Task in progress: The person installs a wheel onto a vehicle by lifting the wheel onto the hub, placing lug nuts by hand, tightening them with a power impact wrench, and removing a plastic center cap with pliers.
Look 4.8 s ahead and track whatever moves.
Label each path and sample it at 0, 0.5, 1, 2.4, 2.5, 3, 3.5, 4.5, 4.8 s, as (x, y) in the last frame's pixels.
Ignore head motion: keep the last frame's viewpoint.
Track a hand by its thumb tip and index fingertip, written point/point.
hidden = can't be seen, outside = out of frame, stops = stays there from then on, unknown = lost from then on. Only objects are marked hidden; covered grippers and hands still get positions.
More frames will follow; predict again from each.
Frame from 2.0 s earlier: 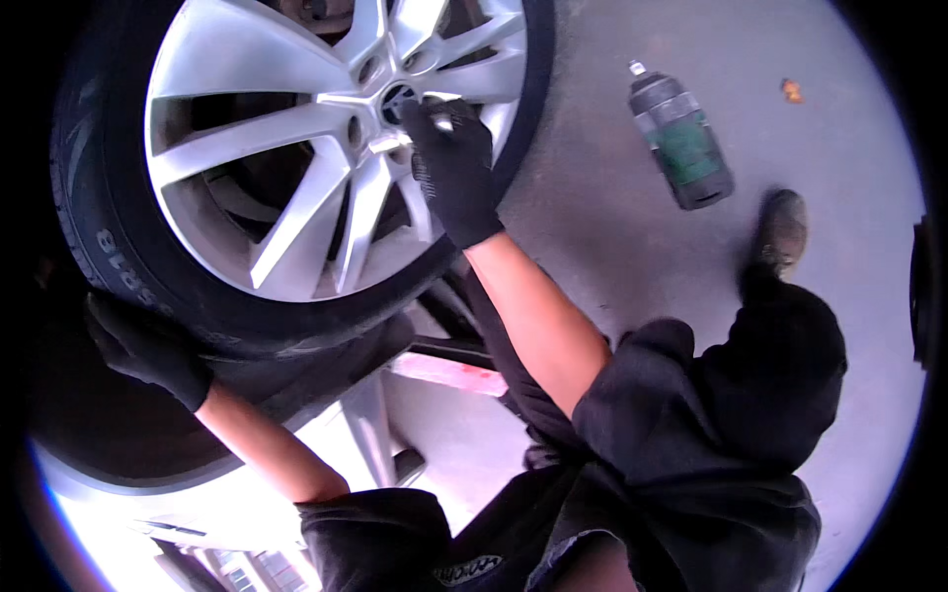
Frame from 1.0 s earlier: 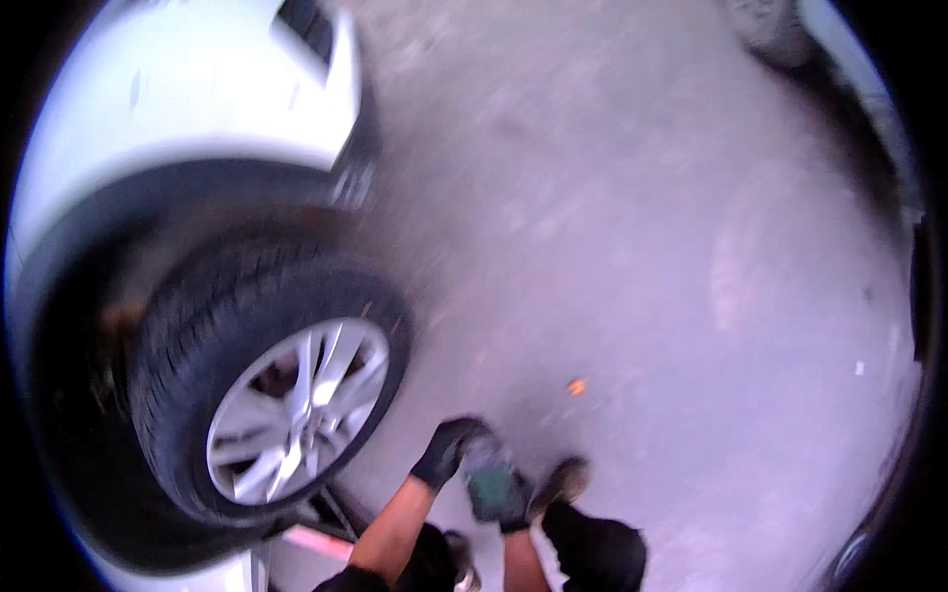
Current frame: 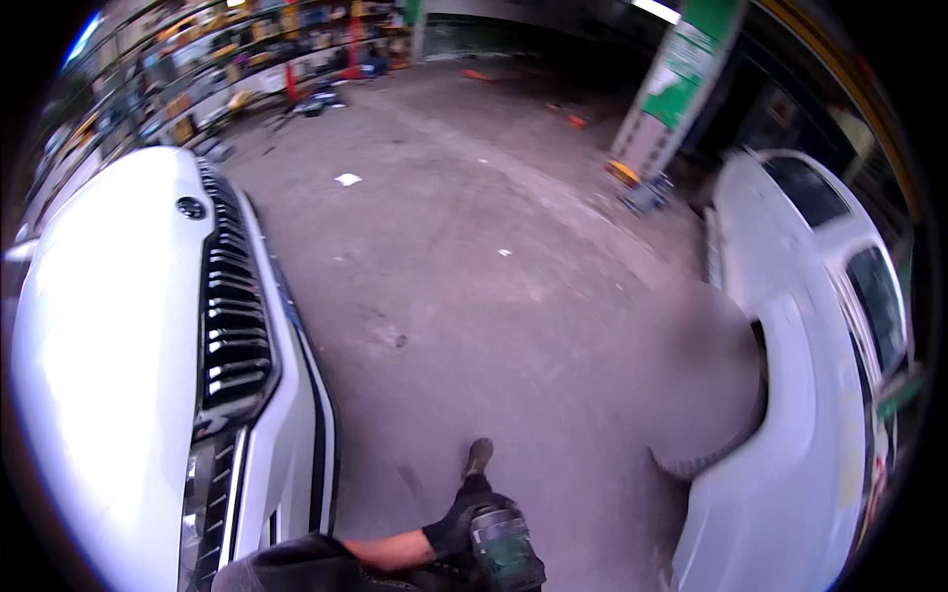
green cordless impact wrench: (504, 546) (344, 232) (262, 126) (107, 311) (107, 316) (130, 293) stops
silver alloy wheel with black tire: hidden (152, 269) (152, 269) (152, 269) (152, 269) (152, 269) (152, 269) (194, 252) (192, 260)
left hand: (495, 503)/(508, 511) (303, 198)/(307, 192) (228, 117)/(229, 116) (100, 300)/(106, 312) (98, 305)/(106, 316) (111, 296)/(114, 308) (160, 224)/(166, 223) (199, 227)/(204, 221) (199, 237)/(204, 235)
right hand: (509, 529)/(490, 520) (355, 234)/(345, 245) (257, 133)/(255, 132) (141, 231)/(142, 228) (132, 246)/(132, 241) (138, 285)/(138, 290) (134, 319)/(134, 322) (200, 277)/(200, 290) (187, 276)/(189, 288)

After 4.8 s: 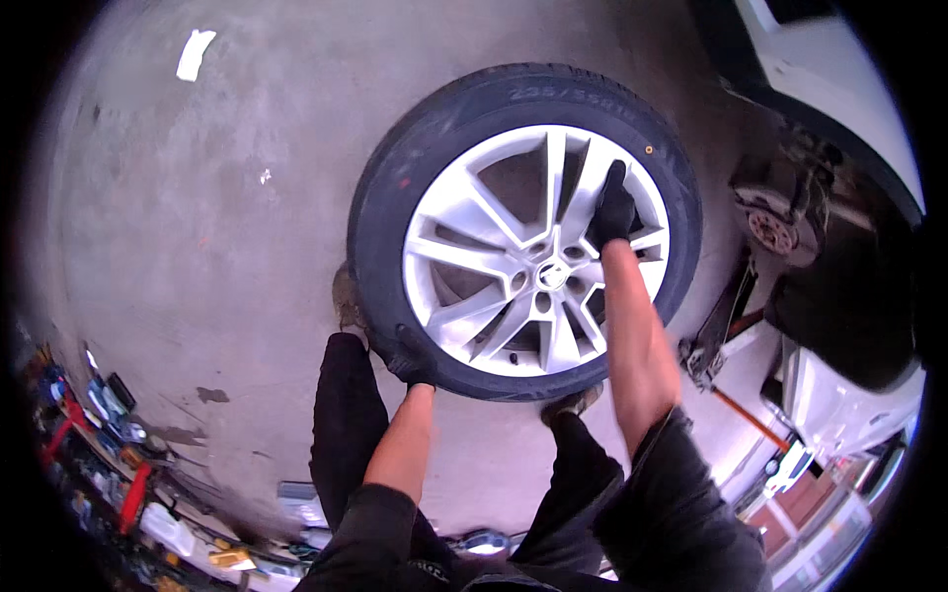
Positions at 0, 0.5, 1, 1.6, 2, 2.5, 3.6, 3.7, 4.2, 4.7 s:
silver alloy wheel with black tire: (530, 241) (540, 425) (502, 390) (689, 258) (657, 215) (747, 209) (689, 173) (683, 162) (677, 160) (691, 162)
left hand: (412, 338)/(390, 338) (568, 202)/(576, 178) (486, 311)/(477, 304) (783, 206)/(764, 199) (451, 337)/(444, 307) (418, 254)/(413, 246) (703, 186)/(697, 168) (683, 168)/(678, 149) (709, 172)/(711, 170) (730, 174)/(731, 172)
right hand: (610, 181)/(612, 181) (606, 494)/(602, 470) (569, 426)/(572, 400) (664, 296)/(665, 278) (688, 252)/(688, 239) (744, 271)/(739, 261) (638, 219)/(629, 201) (630, 208)/(620, 191) (643, 205)/(635, 188) (662, 212)/(659, 195)

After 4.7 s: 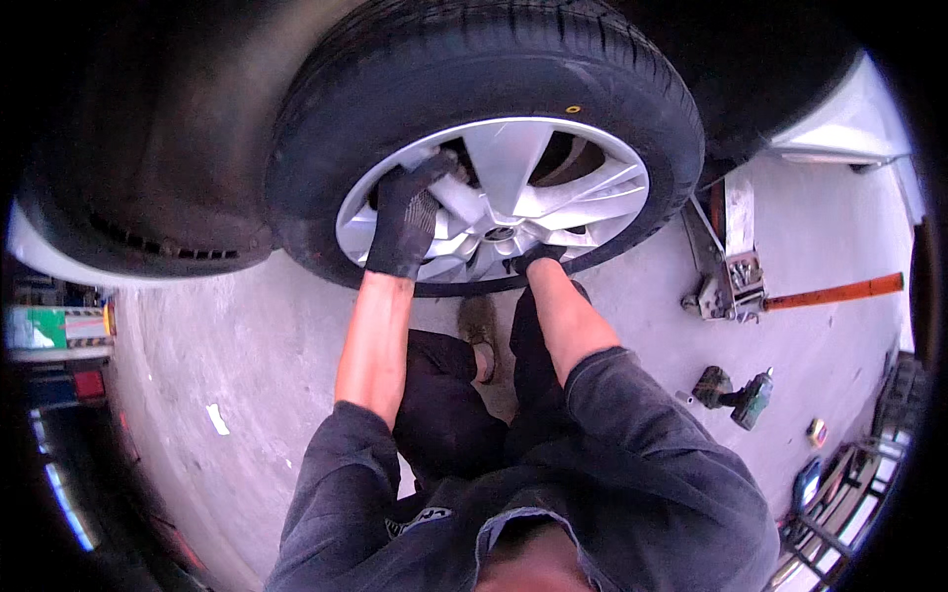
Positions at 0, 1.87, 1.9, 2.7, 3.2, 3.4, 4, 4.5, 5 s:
silver alloy wheel with black tire: (486, 163) (410, 187) (408, 185) (449, 184) (448, 157) (448, 150) (448, 155) (459, 158) (460, 183)
left hand: (444, 163)/(450, 156) (410, 152)/(407, 153) (405, 151)/(407, 155) (427, 175)/(421, 164) (418, 161)/(409, 161) (386, 195)/(390, 186) (406, 194)/(399, 193) (392, 217)/(396, 206) (251, 182)/(214, 167)
right hand: (555, 213)/(540, 202) (509, 221)/(493, 219) (506, 220)/(491, 218) (503, 216)/(490, 211) (503, 201)/(491, 196) (503, 205)/(493, 199) (502, 202)/(492, 197) (559, 225)/(552, 220) (597, 221)/(588, 213)

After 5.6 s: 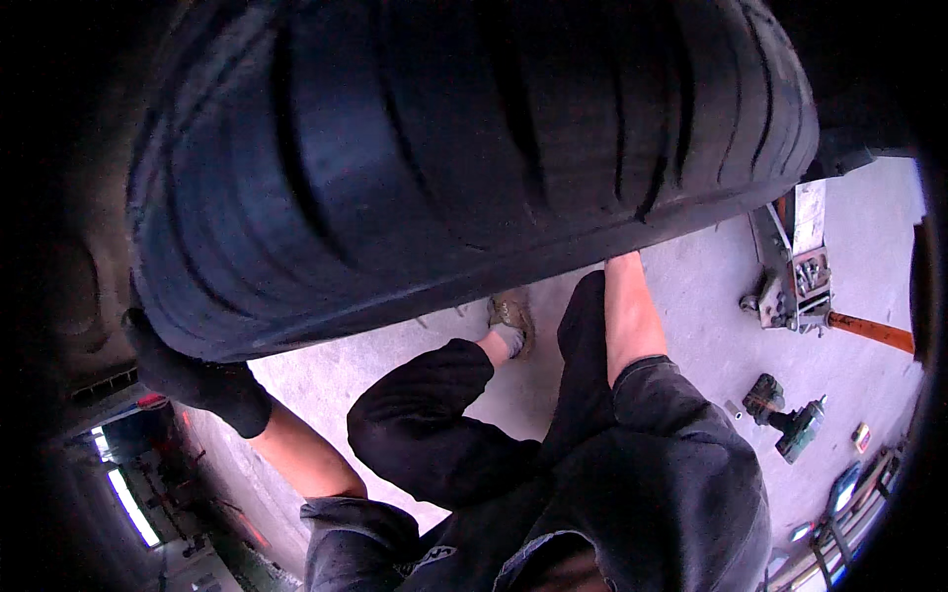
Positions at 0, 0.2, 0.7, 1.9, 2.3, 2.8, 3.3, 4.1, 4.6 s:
silver alloy wheel with black tire: (467, 166) (454, 190) (457, 173) (453, 155) (464, 173) stops
chrome lug socket: (733, 408) (733, 408) (733, 408) (733, 408) (733, 408) (733, 408) (733, 408) (732, 405) (577, 354)
handful of steel lug bolts: (812, 274) (812, 274) (812, 274) (812, 274) (812, 274) (812, 274) (820, 272) (569, 391) (526, 386)
left hand: (167, 312)/(140, 294) (147, 339)/(127, 307) (140, 313)/(102, 287) (131, 295)/(116, 264) (143, 276)/(110, 244) (124, 262)/(100, 248) unknown
right hand: (641, 199)/(632, 188) (638, 205)/(630, 195) (628, 209)/(619, 199) (609, 206)/(600, 198) (582, 208)/(577, 203) (798, 260)/(818, 260) (811, 269)/(817, 269) (726, 388)/(731, 387) (593, 384)/(589, 356)

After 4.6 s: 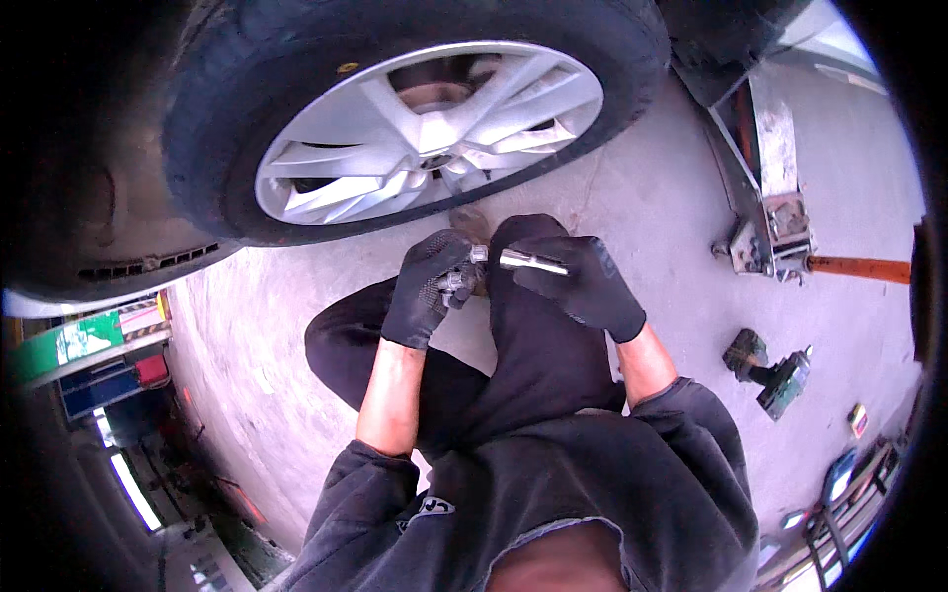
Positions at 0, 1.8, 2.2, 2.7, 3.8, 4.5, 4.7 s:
chrome lug socket: (517, 259) (459, 179) (462, 182) (462, 177) stops
handful of steel lug bolts: (458, 275) (395, 226) (396, 230) (395, 229) (395, 216) (422, 219) (417, 206)
left hand: (479, 266)/(480, 251) (415, 207)/(424, 210) (428, 208)/(433, 215) (423, 208)/(428, 209) (431, 203)/(434, 205) (421, 195)/(436, 207) (412, 184)/(426, 195)
right hand: (529, 281)/(523, 253) (457, 173)/(447, 182) (465, 183)/(452, 195) (459, 195)/(463, 195) (461, 199)/(467, 186) (462, 193)/(460, 178) (461, 195)/(458, 175)

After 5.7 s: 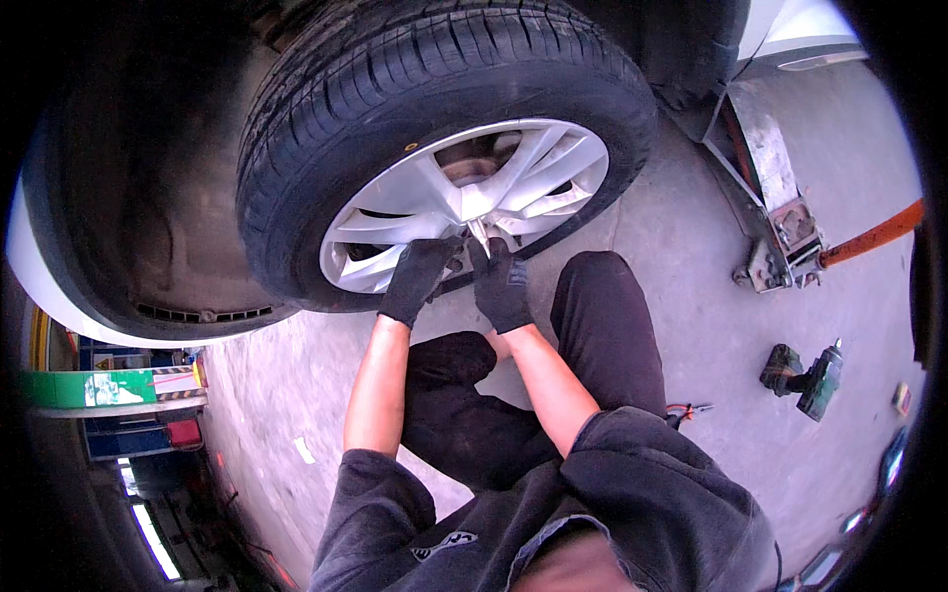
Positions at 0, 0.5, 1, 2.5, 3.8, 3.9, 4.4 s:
left hand: (456, 251)/(463, 249) (428, 249)/(435, 249) (433, 251)/(442, 252) (431, 281)/(441, 264) (482, 306)/(489, 311) (506, 325)/(508, 322) (541, 342)/(543, 334)
right hand: (477, 253)/(485, 240) (474, 237)/(480, 230) (480, 244)/(480, 237) (471, 225)/(453, 243) (769, 234)/(777, 228) (768, 235)/(775, 230) (781, 229)/(792, 233)

